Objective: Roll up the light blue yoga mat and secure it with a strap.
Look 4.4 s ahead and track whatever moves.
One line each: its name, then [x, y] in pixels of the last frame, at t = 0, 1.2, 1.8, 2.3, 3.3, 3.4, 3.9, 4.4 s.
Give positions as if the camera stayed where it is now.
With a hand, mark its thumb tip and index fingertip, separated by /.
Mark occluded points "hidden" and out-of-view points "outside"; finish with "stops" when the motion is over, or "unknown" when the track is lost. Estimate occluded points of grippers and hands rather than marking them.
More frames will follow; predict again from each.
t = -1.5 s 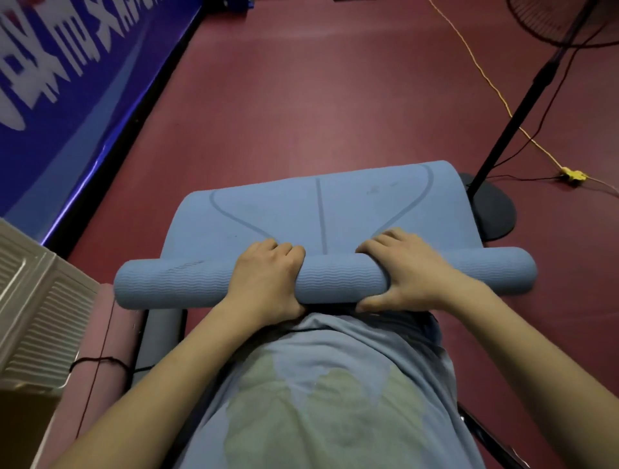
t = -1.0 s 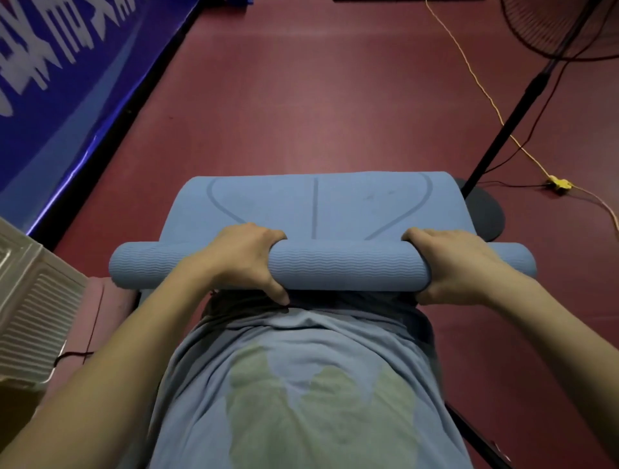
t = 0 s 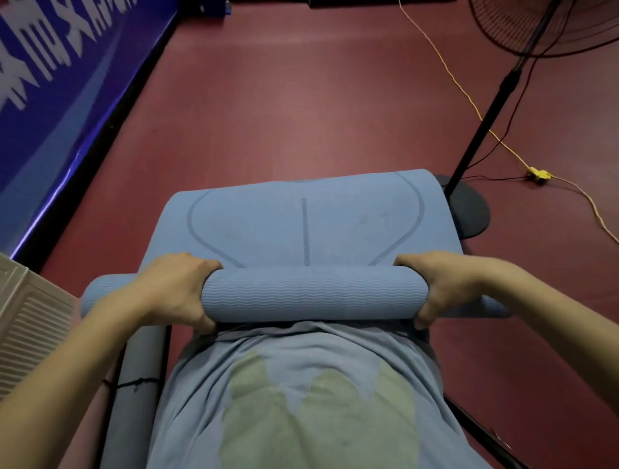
light blue yoga mat: [305, 271] [309, 254] [307, 245] [306, 238] [303, 226] [303, 222] [312, 217] [313, 270]
left hand: [211, 331]/[217, 289] [228, 310]/[234, 260] [235, 300]/[228, 258] [235, 286]/[233, 256] [256, 278]/[237, 229] [254, 271]/[234, 228] [259, 263]/[241, 229] [239, 343]/[231, 300]
right hand: [420, 330]/[397, 281] [402, 291]/[389, 257] [392, 283]/[370, 236] [378, 269]/[369, 236] [387, 260]/[366, 220] [383, 255]/[365, 218] [397, 246]/[364, 201] [399, 323]/[371, 272]

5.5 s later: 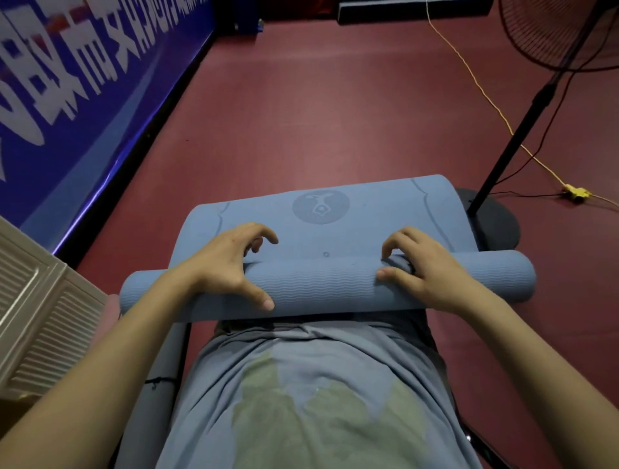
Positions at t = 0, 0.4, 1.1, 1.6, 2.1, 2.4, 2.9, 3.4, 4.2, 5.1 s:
light blue yoga mat: [327, 266] [327, 256] [328, 247] [327, 245] [326, 282] [324, 274] [325, 266] [326, 257] [328, 253] [332, 253]
left hand: [270, 306]/[277, 245] [271, 276]/[260, 253] [278, 311]/[265, 246] [276, 294]/[259, 259] [268, 351]/[249, 305] [274, 342]/[278, 284] [268, 317]/[293, 252] [273, 273]/[272, 240] [279, 316]/[276, 240] [275, 304]/[271, 261]
right hand: [376, 270]/[385, 260] [369, 273]/[380, 254] [381, 298]/[372, 242] [393, 286]/[378, 243] [407, 341]/[385, 289] [394, 332]/[372, 266] [388, 311]/[379, 260] [376, 272]/[373, 258] [371, 289]/[375, 241] [399, 296]/[378, 243]

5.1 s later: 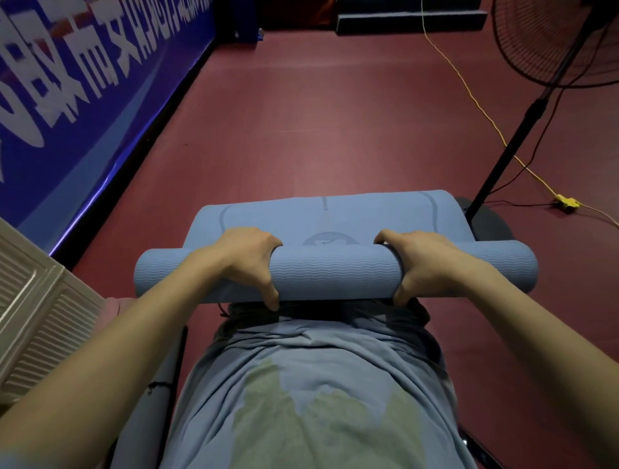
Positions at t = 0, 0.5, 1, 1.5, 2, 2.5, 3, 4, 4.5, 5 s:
light blue yoga mat: [334, 258] [334, 289] [331, 276] [326, 260] [328, 252] [328, 249] [332, 261] [328, 263] [329, 256] [329, 245]
left hand: [277, 307]/[273, 265] [281, 356]/[274, 308] [282, 321]/[302, 259] [286, 260]/[282, 245] [281, 311]/[271, 256] [281, 296]/[275, 251] [283, 307]/[273, 267] [287, 302]/[287, 258] [290, 267]/[278, 245] [287, 303]/[271, 244]
right hand: [398, 301]/[378, 249] [410, 352]/[384, 289] [400, 321]/[379, 268] [387, 257]/[375, 236] [381, 300]/[367, 229] [380, 297]/[368, 241] [397, 306]/[377, 254] [387, 295]/[372, 243] [390, 264]/[381, 244] [381, 301]/[367, 232]

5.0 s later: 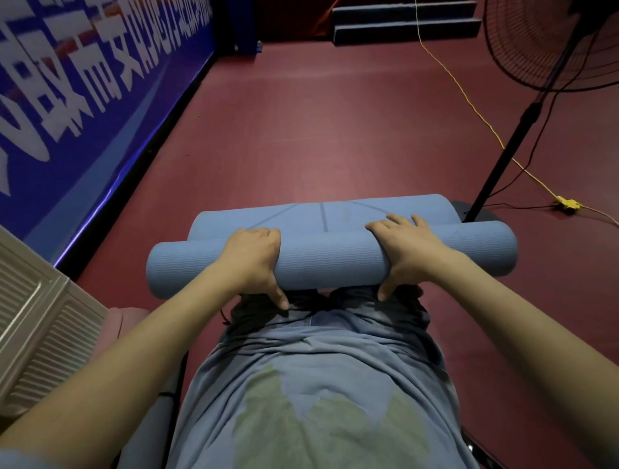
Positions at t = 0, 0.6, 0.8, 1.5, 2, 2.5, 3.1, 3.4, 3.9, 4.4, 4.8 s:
light blue yoga mat: [329, 251] [330, 267] [330, 274] [330, 261] [329, 252] [330, 246] [330, 252] [332, 266] [331, 256] [330, 250] [326, 242]
left hand: [289, 309]/[272, 251] [280, 319]/[273, 270] [282, 333]/[275, 283] [289, 299]/[288, 251] [298, 297]/[272, 246] [293, 298]/[274, 247] [283, 303]/[269, 256] [279, 324]/[262, 276] [286, 303]/[283, 262] [285, 272]/[280, 235] [285, 304]/[271, 241]
right hand: [381, 306]/[366, 237] [390, 315]/[379, 263] [394, 331]/[376, 276] [382, 292]/[374, 245] [367, 306]/[371, 231] [369, 291]/[368, 235] [376, 299]/[369, 237] [387, 318]/[374, 256] [377, 290]/[380, 245] [367, 254]/[371, 231] [362, 301]/[372, 237]

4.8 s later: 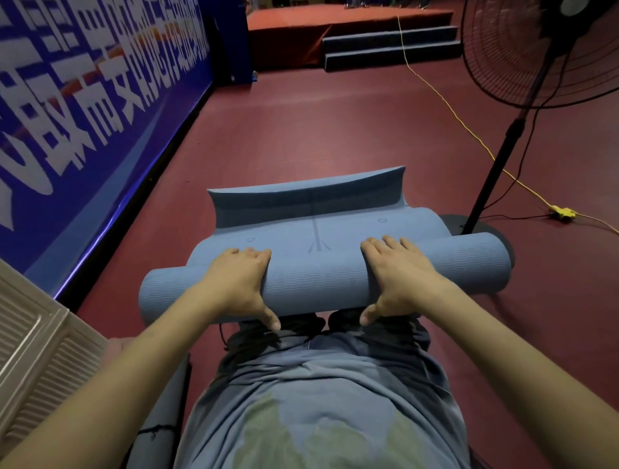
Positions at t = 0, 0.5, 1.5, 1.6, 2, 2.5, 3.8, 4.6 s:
light blue yoga mat: [321, 265] [320, 262] [326, 284] [325, 280] [323, 269] [319, 261] [324, 284] [323, 267]
left hand: [282, 330]/[267, 266] [279, 322]/[268, 266] [277, 341]/[285, 288] [277, 331]/[289, 274] [279, 299]/[279, 261] [285, 328]/[272, 269] [280, 332]/[282, 295] [285, 338]/[279, 257]
right hand: [359, 323]/[366, 258] [364, 313]/[360, 252] [377, 327]/[363, 263] [373, 318]/[369, 264] [363, 278]/[362, 247] [352, 271]/[357, 237] [373, 322]/[356, 264] [357, 307]/[357, 239]

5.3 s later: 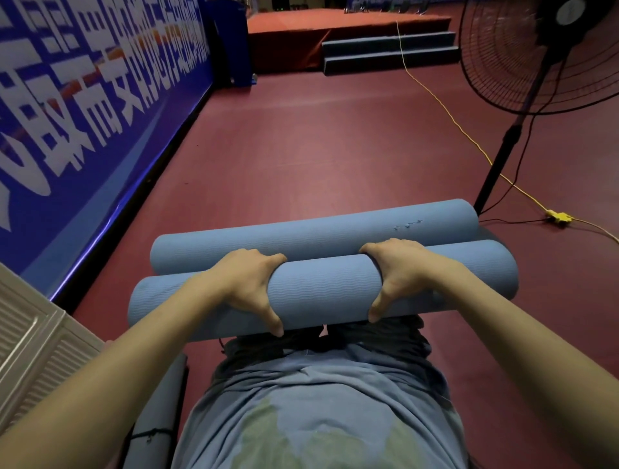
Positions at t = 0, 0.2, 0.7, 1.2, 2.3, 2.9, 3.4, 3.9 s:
light blue yoga mat: [323, 276] [327, 295] [327, 296] [324, 280] [326, 296] [331, 285] [326, 270] [328, 270]
left hand: [282, 334]/[284, 274] [282, 353]/[286, 293] [277, 348]/[298, 286] [280, 283]/[277, 257] [276, 331]/[281, 289] [280, 295]/[283, 259] [276, 249]/[282, 244] [280, 317]/[276, 251]
right hand: [370, 321]/[360, 264] [380, 337]/[365, 282] [370, 332]/[353, 272] [357, 273]/[365, 246] [350, 254]/[381, 276] [359, 236]/[382, 249] [360, 233]/[373, 253] [348, 235]/[373, 254]

